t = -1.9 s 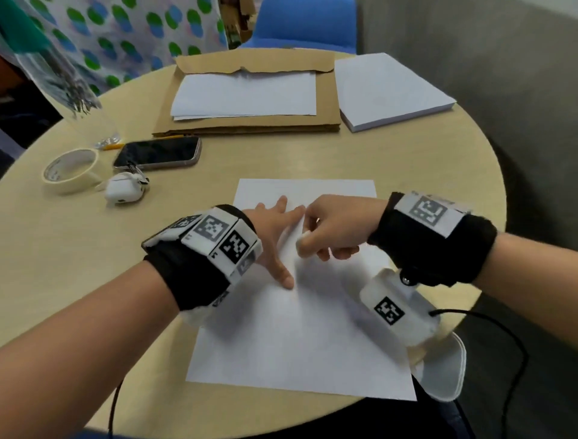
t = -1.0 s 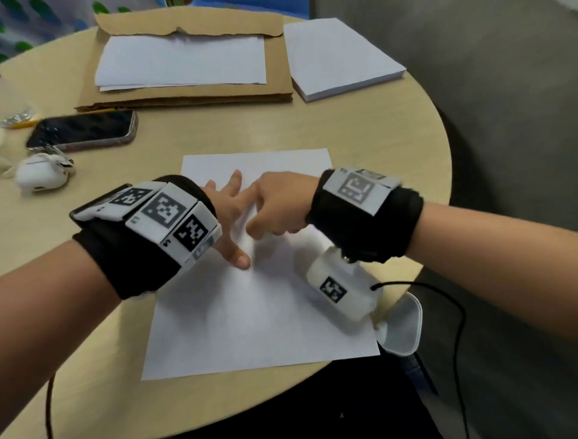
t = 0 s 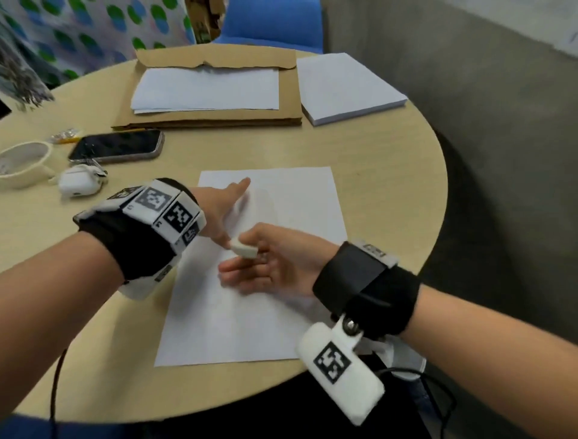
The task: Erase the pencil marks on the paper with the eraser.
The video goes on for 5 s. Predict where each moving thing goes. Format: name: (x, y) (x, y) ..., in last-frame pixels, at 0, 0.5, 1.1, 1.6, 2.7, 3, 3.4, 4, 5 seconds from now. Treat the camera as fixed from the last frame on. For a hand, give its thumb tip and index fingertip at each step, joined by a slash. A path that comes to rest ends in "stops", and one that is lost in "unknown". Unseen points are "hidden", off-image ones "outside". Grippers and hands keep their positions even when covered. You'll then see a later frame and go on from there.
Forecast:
small white eraser: (243, 248) (218, 239) (256, 219) (231, 217) (298, 192) (267, 226) (251, 252) (252, 246) (265, 214)
left hand: (230, 242)/(243, 174) (210, 231)/(232, 181) (207, 233)/(240, 179) (205, 234)/(234, 168) (242, 271)/(259, 199) (246, 280)/(258, 196) stops
right hand: (236, 242)/(232, 260) (215, 233)/(213, 244) (251, 213)/(251, 221) (227, 210)/(223, 221) (288, 193)/(296, 188) (259, 230)/(265, 224) (247, 253)/(253, 245) (251, 242)/(256, 237) (261, 212)/(269, 217)

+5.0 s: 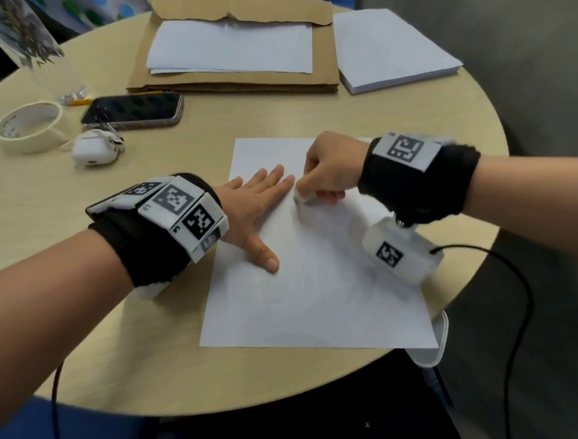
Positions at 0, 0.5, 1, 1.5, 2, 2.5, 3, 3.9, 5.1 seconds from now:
small white eraser: (302, 195) (301, 191) (298, 211) (305, 239) (305, 250) (304, 248) (304, 157) (298, 211) (300, 241)
white paper sheet with faint pencil marks: (312, 234) (312, 234) (312, 234) (312, 234) (312, 234) (312, 234) (293, 201) stops
left hand: (280, 271)/(292, 173) (290, 260)/(298, 173) (287, 266)/(297, 174) (286, 268)/(296, 175) (287, 271)/(297, 176) (288, 264)/(293, 173) (291, 219)/(288, 161) (296, 259)/(282, 160) (293, 263)/(285, 160)
right hand: (297, 192)/(306, 199) (295, 192)/(307, 193) (291, 207)/(307, 207) (300, 241)/(317, 235) (300, 258)/(318, 250) (297, 252)/(316, 247) (295, 161)/(300, 160) (292, 214)/(306, 212) (294, 244)/(305, 242)

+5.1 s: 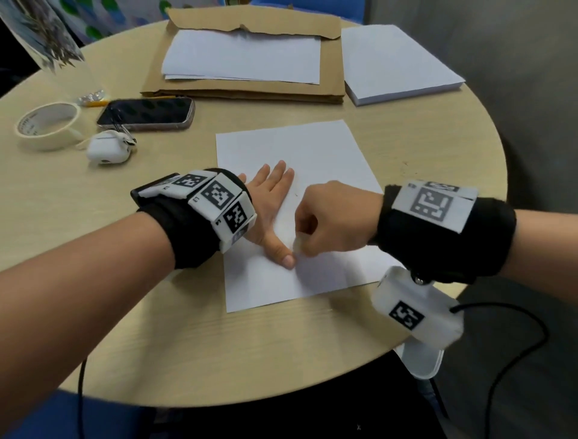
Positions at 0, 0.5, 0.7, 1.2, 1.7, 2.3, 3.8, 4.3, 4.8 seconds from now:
small white eraser: (301, 244) (301, 208) (295, 177) (301, 204) (290, 170) (258, 209) (260, 201) (274, 178) (272, 197)
left hand: (293, 265)/(290, 166) (268, 245)/(270, 173) (264, 264)/(267, 170) (270, 267)/(269, 170) (261, 233)/(268, 170) (259, 248)/(263, 160) (261, 248)/(268, 163) (262, 245)/(263, 160) (262, 246)/(261, 161)
right hand: (295, 247)/(306, 245) (301, 217)/(303, 213) (294, 187)/(296, 180) (296, 211)/(303, 205) (289, 170)/(293, 171) (259, 210)/(265, 208) (260, 193)/(266, 194) (262, 170)/(274, 171) (266, 186)/(276, 187)

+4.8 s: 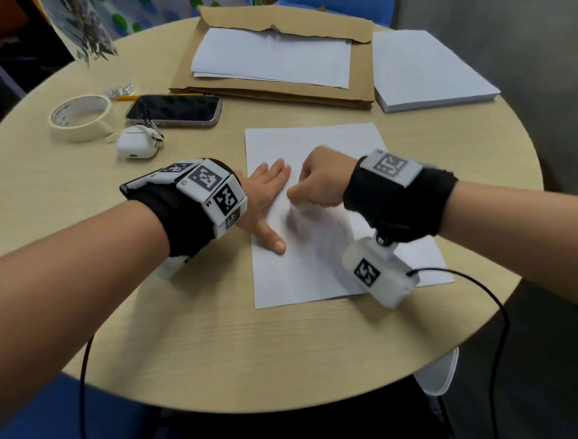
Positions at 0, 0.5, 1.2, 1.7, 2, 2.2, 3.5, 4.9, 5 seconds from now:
small white eraser: (297, 202) (292, 224) (297, 194) (297, 189) (294, 235) (293, 197) (291, 229) (292, 203) (292, 213)
left hand: (284, 251)/(286, 165) (285, 251)/(286, 164) (286, 251)/(286, 165) (286, 250)/(286, 164) (286, 252)/(286, 163) (287, 251)/(287, 163) (281, 261)/(280, 170) (287, 264)/(282, 171) (287, 264)/(282, 170)
right hand: (292, 191)/(302, 192) (290, 221)/(296, 222) (295, 192)/(303, 197) (293, 186)/(301, 187) (293, 237)/(299, 231) (289, 195)/(295, 195) (286, 231)/(298, 228) (286, 205)/(296, 205) (288, 218)/(298, 218)

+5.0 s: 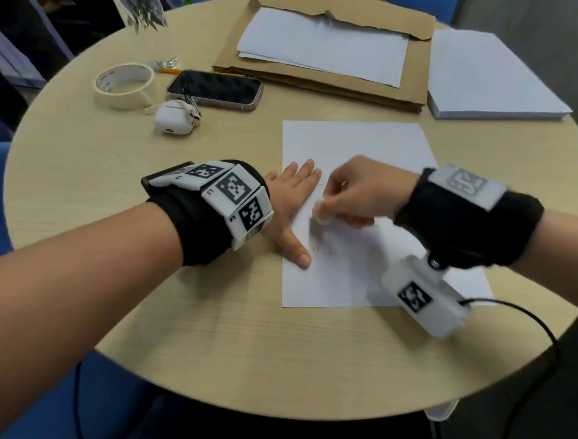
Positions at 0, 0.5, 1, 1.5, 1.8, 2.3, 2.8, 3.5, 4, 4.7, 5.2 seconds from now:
small white eraser: (322, 213) (328, 253) (340, 262) (443, 198) (438, 202) (443, 214) (447, 214) (446, 214) (446, 213) (445, 214) (441, 214)
white paper sheet with faint pencil marks: (369, 205) (369, 205) (369, 205) (369, 205) (375, 201) (383, 210) (371, 210) stops
left hand: (309, 264)/(317, 165) (310, 265)/(317, 165) (311, 264)/(317, 164) (348, 269)/(387, 215) (337, 286)/(350, 229) (367, 248)/(349, 195) (370, 231)/(365, 180) (383, 221)/(367, 165) (348, 250)/(353, 198) (317, 168)/(300, 142) (318, 141)/(305, 147)
right hand: (318, 217)/(328, 218) (321, 257)/(338, 254) (335, 266)/(349, 262) (438, 191)/(447, 204) (439, 197)/(447, 208) (443, 209)/(456, 223) (449, 210)/(466, 223) (455, 209)/(467, 222) (453, 211)/(468, 225) (451, 210)/(465, 225) (449, 210)/(462, 222)

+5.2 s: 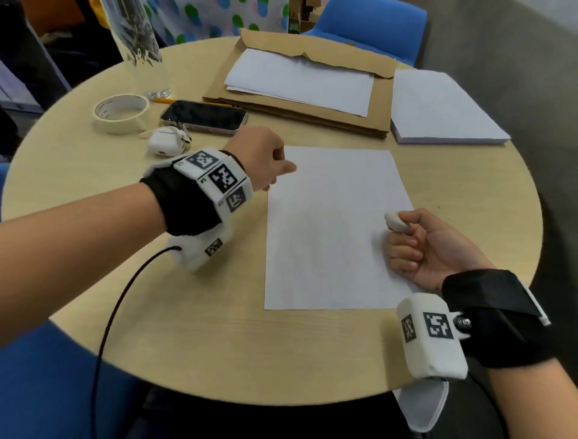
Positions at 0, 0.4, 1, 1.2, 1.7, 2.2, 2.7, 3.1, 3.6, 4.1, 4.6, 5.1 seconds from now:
small white eraser: (396, 222) (373, 214) (310, 214) (304, 216) (314, 199) (297, 245) (304, 251) (311, 248) (315, 249) (320, 257) (305, 260) (328, 259)
left hand: (294, 162)/(283, 167) (283, 264)/(306, 185) (284, 265)/(299, 182) (283, 265)/(299, 181) (283, 266)/(298, 181) (291, 264)/(304, 182) (288, 272)/(302, 183) (289, 272)/(301, 183) (291, 270)/(301, 183) (292, 271)/(301, 182) (291, 272)/(302, 183) (289, 275)/(302, 184)
right hand: (400, 217)/(415, 228) (372, 210)/(371, 217) (310, 208)/(317, 208) (304, 212)/(311, 214) (310, 197)/(316, 199) (297, 250)/(304, 241) (301, 255)/(309, 247) (308, 246)/(317, 243) (310, 247)/(319, 249) (316, 257)/(324, 258) (301, 253)/(314, 255) (320, 253)/(333, 251)

